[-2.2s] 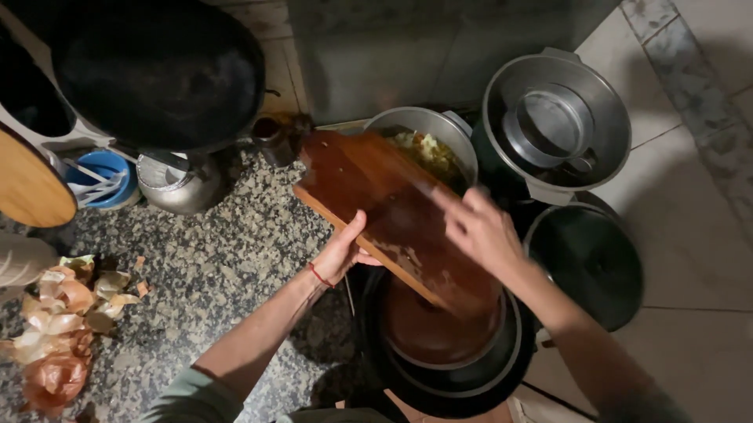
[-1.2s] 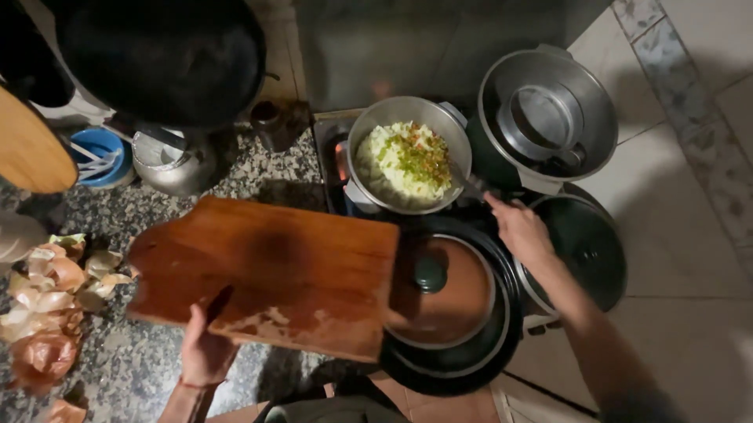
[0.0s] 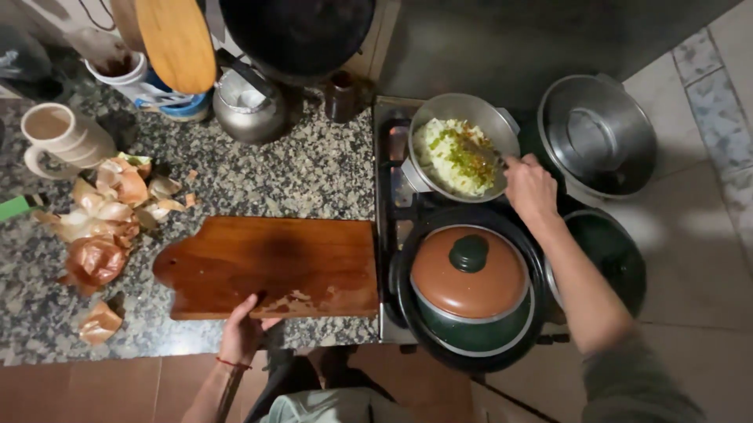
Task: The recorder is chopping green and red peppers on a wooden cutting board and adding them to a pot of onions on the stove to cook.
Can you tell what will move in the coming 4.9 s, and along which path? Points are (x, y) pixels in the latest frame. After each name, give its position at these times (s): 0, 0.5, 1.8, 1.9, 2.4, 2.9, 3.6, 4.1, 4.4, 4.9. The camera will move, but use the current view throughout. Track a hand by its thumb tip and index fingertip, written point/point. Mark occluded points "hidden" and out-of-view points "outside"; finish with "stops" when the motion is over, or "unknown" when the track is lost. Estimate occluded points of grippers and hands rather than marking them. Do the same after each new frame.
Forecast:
small kitchen knife: (492, 155) (505, 128) (241, 266) (232, 252) stops
pile of onion peels: (115, 202) (115, 202) (115, 202) (115, 202) (115, 202) (115, 202) (115, 202) (100, 219) (105, 223) (122, 208)
large reddish-brown onion skin: (94, 261) (94, 261) (94, 261) (94, 261) (94, 261) (94, 261) (94, 261) (91, 281) (42, 281) (54, 291)
small orange onion skin: (100, 323) (100, 323) (100, 323) (100, 323) (100, 323) (100, 323) (100, 323) (100, 323) (100, 323) (118, 329)
small green lighter: (14, 208) (14, 208) (14, 208) (14, 208) (14, 208) outside (33, 215) stops
left hand: (252, 297)/(268, 288) (265, 299)/(290, 319) outside outside (0, 249)/outside outside (45, 252)/(32, 235) (75, 276)/(68, 258) (20, 280)/(7, 264) (102, 346)/(62, 300)
right hand: (513, 171)/(512, 159) (500, 152)/(505, 153) (188, 262)/(182, 249) (152, 260)/(144, 249) (1, 253)/outside (38, 252)/(32, 239) (214, 244)/(210, 232) (134, 247)/(116, 203) (160, 201)/(151, 175) (142, 221)/(123, 213)

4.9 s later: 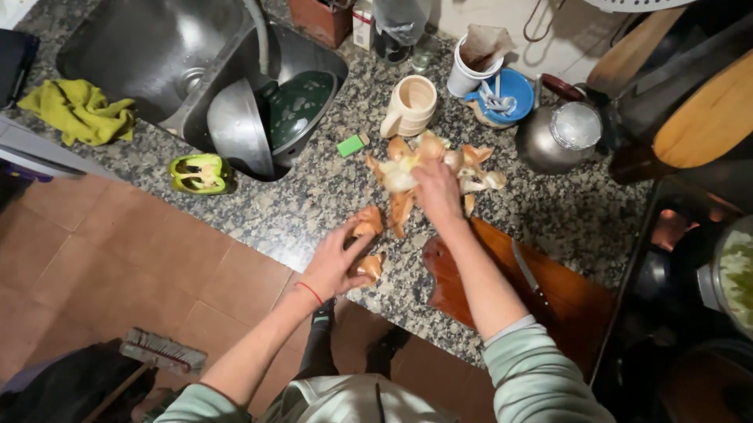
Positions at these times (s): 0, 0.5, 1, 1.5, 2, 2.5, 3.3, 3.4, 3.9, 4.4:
green and white bouillon cube wrapper: hidden hidden hidden hidden hidden (446, 121) (439, 121) (435, 122) (443, 118) (548, 167)
pile of onion peels: (426, 172) (424, 168) (435, 171) (435, 171) (435, 171) (432, 156) (420, 173) (419, 175) (419, 167) (419, 167)
large reddish-brown onion skin: (367, 221) (360, 200) (368, 178) (353, 179) stops
small orange onion skin: (369, 268) (363, 230) (368, 212) (360, 205) stops
left hand: (369, 281)/(369, 232) (356, 240)/(368, 219) (367, 203)/(374, 187) (395, 229)/(401, 218) (431, 241)/(440, 229) (442, 163)/(451, 130) (406, 168)/(402, 159) (409, 166)/(408, 156) (423, 144)/(422, 133) (530, 160)/(536, 165)
right hand: (421, 185)/(412, 171) (433, 188)/(446, 163) (435, 218)/(442, 222) (463, 241)/(464, 234) (528, 245)/(534, 234) (452, 165)/(455, 154) (464, 134)/(457, 116) (451, 121)/(439, 110) (439, 130)/(446, 114) (548, 177)/(564, 158)

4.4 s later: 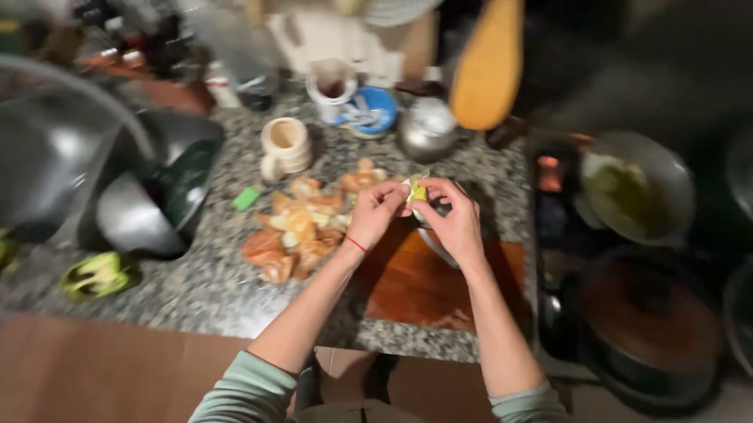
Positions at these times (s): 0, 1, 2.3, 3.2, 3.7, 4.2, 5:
dark green pot lid with metal underside: hidden outside outside outside outside outside (656, 229)
green and white bouillon cube wrapper: (415, 193) (503, 222) (458, 228) stops
left hand: (404, 190)/(412, 192) (490, 218)/(490, 216) (410, 254)/(410, 230) (549, 300)/(550, 280) (576, 306)/(576, 288) (572, 293)/(571, 276) (536, 298)/(531, 278)
right hand: (417, 202)/(424, 183) (660, 225)/(671, 213) (537, 316)/(538, 311) (748, 357)/(752, 348) outside outside (667, 208)/(681, 199)

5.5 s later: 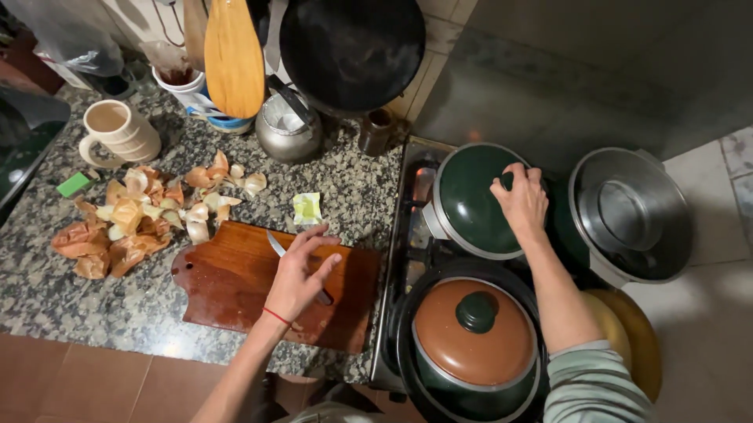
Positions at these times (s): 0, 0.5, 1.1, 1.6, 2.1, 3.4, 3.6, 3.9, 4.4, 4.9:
dark green pot lid with metal underside: (488, 200) (489, 202) (479, 196) (479, 196) (479, 196) (357, 185) (278, 214) (284, 218) (304, 228) (303, 228)
light wooden spatula: (233, 56) (233, 56) (227, 37) outside (493, 160) (571, 228) (537, 216) (528, 224) (522, 201) (541, 209)
left hand: (337, 258)/(337, 240) (331, 250)/(331, 233) (231, 91)/(223, 69) (169, 62)/(172, 36) (346, 207)/(358, 186) (332, 171)/(333, 165) (281, 229)/(298, 215) (285, 239)/(300, 223) (300, 245)/(321, 233) (300, 244)/(320, 231)
right hand: (494, 181)/(507, 172) (488, 182)/(509, 165) (303, 78)/(312, 45) outside (484, 145)/(462, 148) (561, 227)/(564, 210) (521, 211)/(519, 198) (515, 222)/(509, 214) (508, 205)/(504, 195) (525, 205)/(522, 198)

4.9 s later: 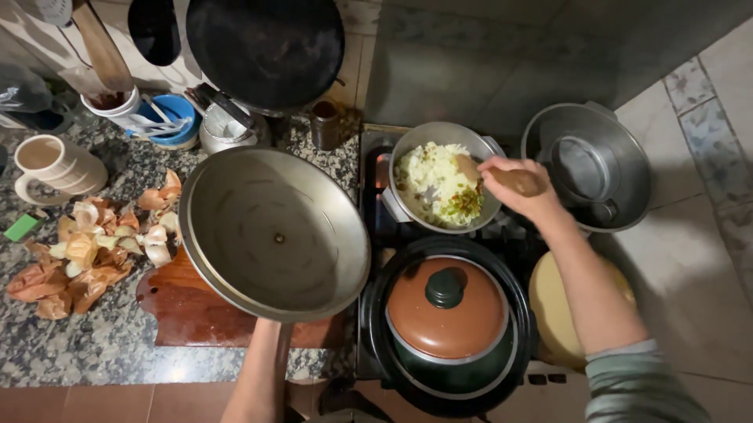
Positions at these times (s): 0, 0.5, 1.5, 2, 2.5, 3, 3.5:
light wooden spatula: (500, 176) (514, 158) (510, 184) (519, 188) (487, 192) (478, 173) (485, 163)
right hand: (485, 175)/(483, 168) (499, 151)/(497, 155) (498, 174)/(504, 177) (532, 180)/(525, 181) (476, 193)/(467, 184) (471, 177)/(466, 166) (469, 172)/(464, 169)

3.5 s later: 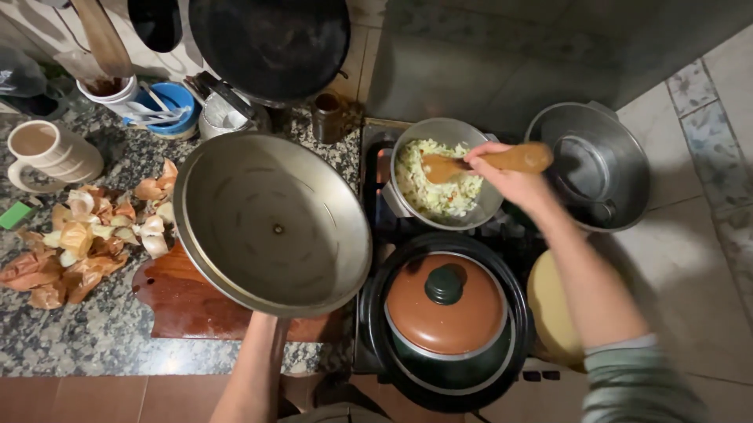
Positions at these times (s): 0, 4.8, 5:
light wooden spatula: (488, 162) (463, 157) (471, 193)
right hand: (471, 170)/(467, 167) (455, 162)/(447, 157) (468, 205)/(458, 210)

